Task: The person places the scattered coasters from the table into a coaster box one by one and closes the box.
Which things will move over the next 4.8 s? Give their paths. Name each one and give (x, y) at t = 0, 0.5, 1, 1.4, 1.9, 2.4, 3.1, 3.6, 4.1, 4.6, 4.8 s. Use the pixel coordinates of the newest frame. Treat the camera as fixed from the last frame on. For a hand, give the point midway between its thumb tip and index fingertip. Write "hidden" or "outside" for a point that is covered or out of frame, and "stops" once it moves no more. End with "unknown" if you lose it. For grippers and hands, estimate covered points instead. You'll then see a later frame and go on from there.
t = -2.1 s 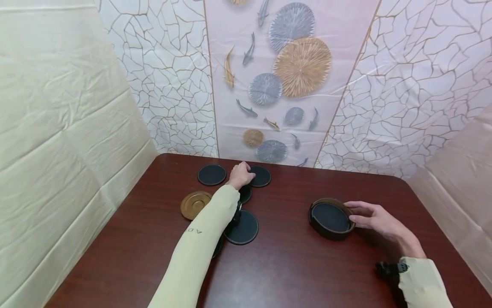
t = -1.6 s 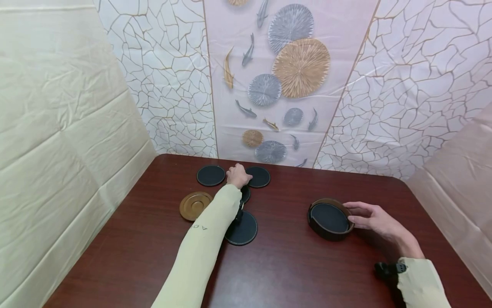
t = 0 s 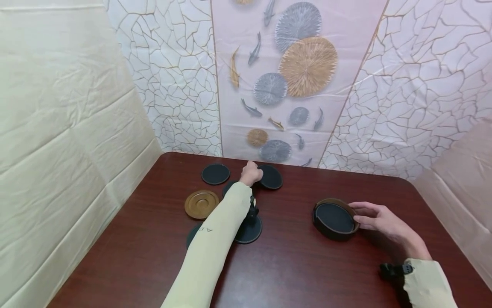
black round coaster: (269, 177) (271, 177) (273, 178) (274, 177) (278, 181) (286, 183) (302, 187) (312, 192) (323, 200) (329, 207) (332, 209)
left hand: (261, 168) (267, 168) (266, 171) (264, 171) (269, 176) (278, 178) (291, 181) (301, 184) (311, 191) (318, 197) (321, 199)

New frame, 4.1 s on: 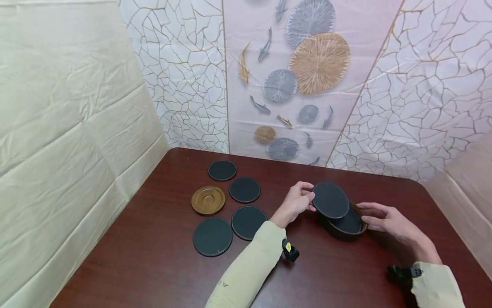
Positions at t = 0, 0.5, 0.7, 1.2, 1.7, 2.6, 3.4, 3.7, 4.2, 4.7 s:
black round coaster: (331, 199) (337, 207) (339, 209) (344, 214) stops
left hand: (319, 190) (326, 196) (329, 198) (334, 204) (333, 204) (321, 199) (303, 205) (291, 205) (274, 206) (259, 210)

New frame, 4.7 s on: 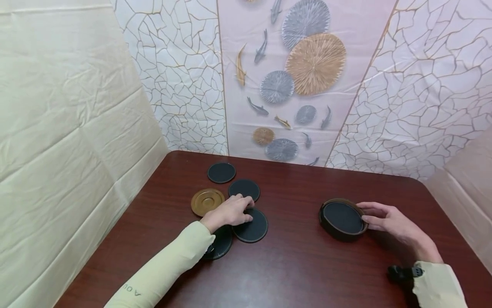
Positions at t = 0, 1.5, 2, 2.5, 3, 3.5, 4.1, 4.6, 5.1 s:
black round coaster: (250, 225) (250, 225) (251, 221) (252, 218) (255, 217) (263, 215) (275, 209) (288, 201) (297, 199)
left hand: (258, 212) (253, 213) (253, 208) (254, 199) (259, 198) (265, 197) (274, 191) (283, 185) (291, 184)

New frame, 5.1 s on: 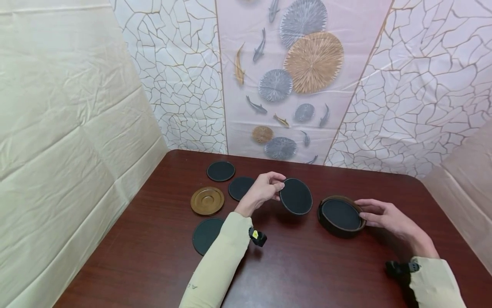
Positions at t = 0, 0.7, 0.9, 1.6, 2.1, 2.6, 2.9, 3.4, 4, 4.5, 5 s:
black round coaster: (295, 196) (312, 195) (315, 196) (326, 205) (335, 208) (341, 210) stops
left hand: (289, 182) (302, 183) (305, 185) (316, 194) (325, 197) (330, 200) (330, 201) (325, 199) (313, 204) (299, 205) (282, 206)

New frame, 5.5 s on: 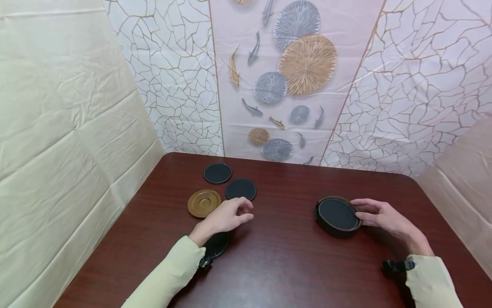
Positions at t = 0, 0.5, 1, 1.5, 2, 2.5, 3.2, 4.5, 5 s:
black round coaster: (214, 242) (214, 242) (208, 240) (209, 240) (210, 244) (214, 247) (216, 248) (234, 230) (245, 215)
left hand: (257, 212) (231, 214) (221, 222) (219, 228) (218, 232) (220, 235) (223, 234) (236, 211) (245, 197)

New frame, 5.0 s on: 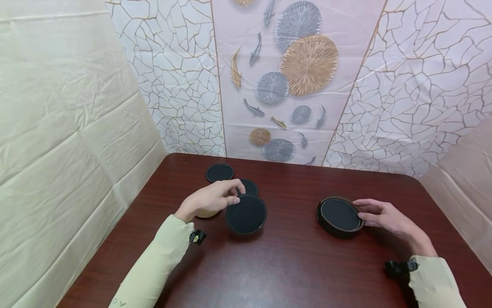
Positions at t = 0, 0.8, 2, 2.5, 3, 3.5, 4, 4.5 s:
black round coaster: (246, 214) (268, 197) (298, 192) (308, 189) (318, 194) (328, 200) (333, 206) (338, 209)
left hand: (247, 197) (263, 184) (290, 181) (299, 180) (309, 186) (318, 191) (323, 197) (326, 201)

